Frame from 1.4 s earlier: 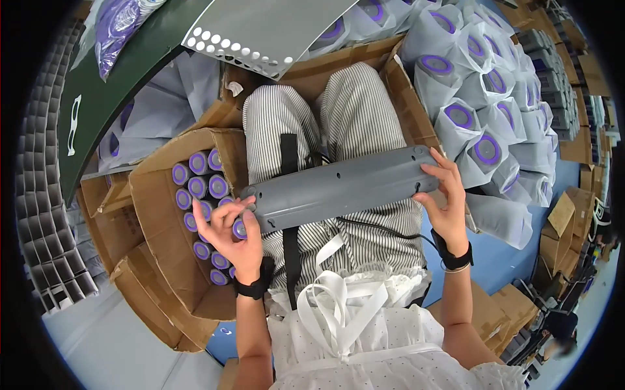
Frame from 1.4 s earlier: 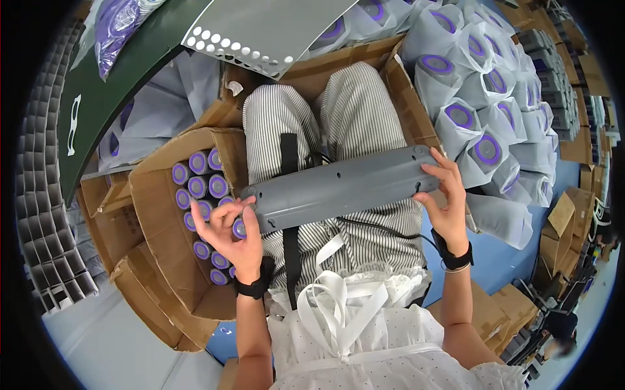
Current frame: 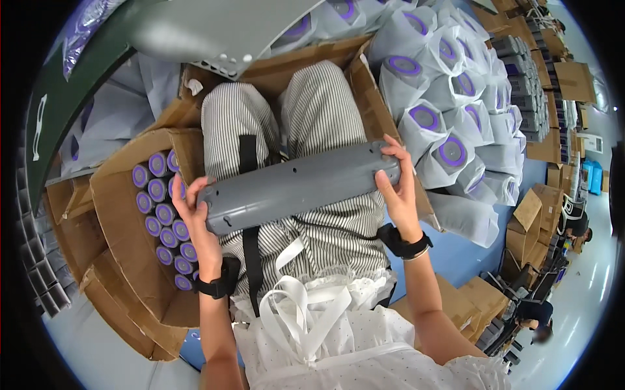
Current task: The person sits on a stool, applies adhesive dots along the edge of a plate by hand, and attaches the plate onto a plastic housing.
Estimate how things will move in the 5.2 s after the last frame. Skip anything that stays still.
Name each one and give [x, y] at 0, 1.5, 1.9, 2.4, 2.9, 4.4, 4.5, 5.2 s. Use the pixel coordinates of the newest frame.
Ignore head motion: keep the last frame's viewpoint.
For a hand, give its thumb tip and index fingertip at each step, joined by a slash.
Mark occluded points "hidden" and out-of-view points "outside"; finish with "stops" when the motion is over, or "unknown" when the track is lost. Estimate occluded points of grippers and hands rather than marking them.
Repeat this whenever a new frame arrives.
gray cylindrical plastic fan housing: [297, 185] outside outside outside outside outside outside outside
right hand: [375, 177]/[383, 152] outside outside outside outside outside outside outside

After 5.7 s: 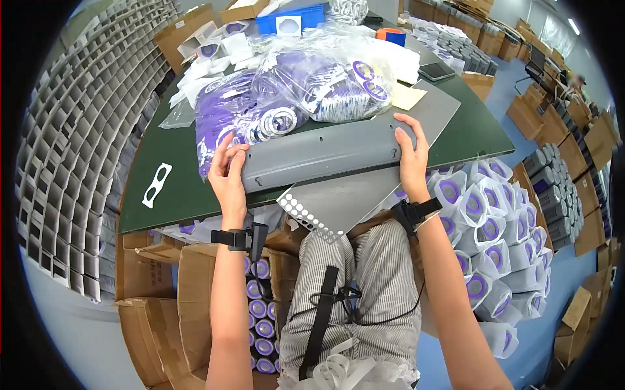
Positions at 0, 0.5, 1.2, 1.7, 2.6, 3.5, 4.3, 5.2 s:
left hand: [241, 153]/[230, 133] [240, 158]/[234, 133] [234, 157]/[229, 135] [237, 151]/[225, 130] [386, 120]/[373, 119] [379, 119]/[380, 117] [380, 116]/[382, 117] [389, 119]/[387, 115]

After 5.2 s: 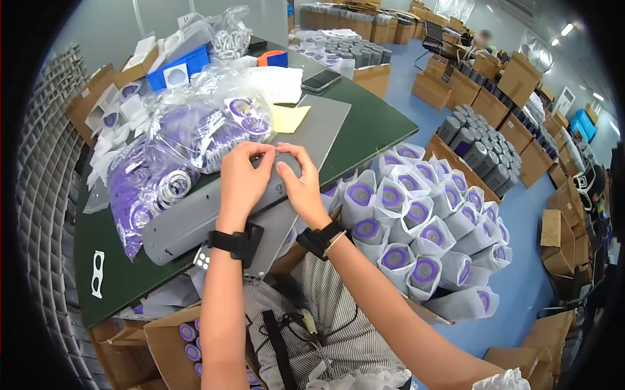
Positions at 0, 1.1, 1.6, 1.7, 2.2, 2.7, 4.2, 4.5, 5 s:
gray cylindrical plastic fan housing: [217, 208] [222, 199] [219, 200] [217, 199] [225, 196] [224, 196] [212, 195] [205, 199] [221, 201]
yellow backing paper sheet: [288, 118] [288, 118] [288, 118] [288, 118] [301, 104] [310, 134] [462, 156] [482, 179] hidden
left hand: [272, 153]/[269, 150] [167, 209]/[169, 202] [149, 221]/[159, 215] [150, 220]/[159, 214] [152, 217]/[162, 212] [148, 215]/[159, 209] [139, 218]/[144, 203] [135, 222]/[138, 207] [149, 220]/[160, 214]
right hand: [280, 166]/[281, 151] [285, 155]/[277, 151] [279, 146]/[273, 148] [278, 141]/[272, 144] [323, 108]/[319, 105] [333, 153]/[337, 150] [463, 175]/[455, 171] [455, 180]/[450, 178] [431, 118]/[411, 114]

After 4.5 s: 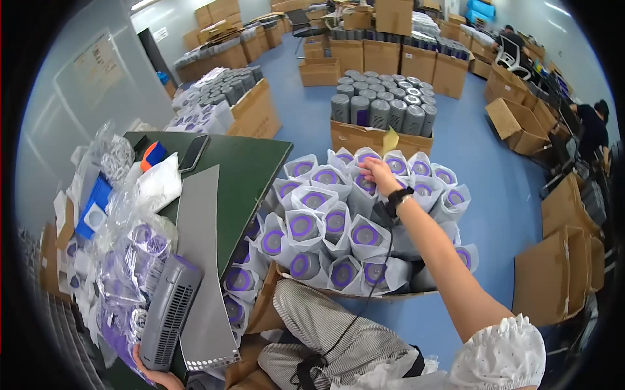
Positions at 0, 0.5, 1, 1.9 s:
gray cylindrical plastic fan housing: [170, 312] [173, 316] [162, 324] [165, 318]
left hand: [137, 359]/[132, 347] [141, 355]/[145, 346] [143, 346]/[145, 339] [144, 354]/[145, 344]
right hand: [364, 160]/[359, 159] [208, 206]/[199, 207] [142, 318]/[143, 310] [149, 320]/[155, 314]

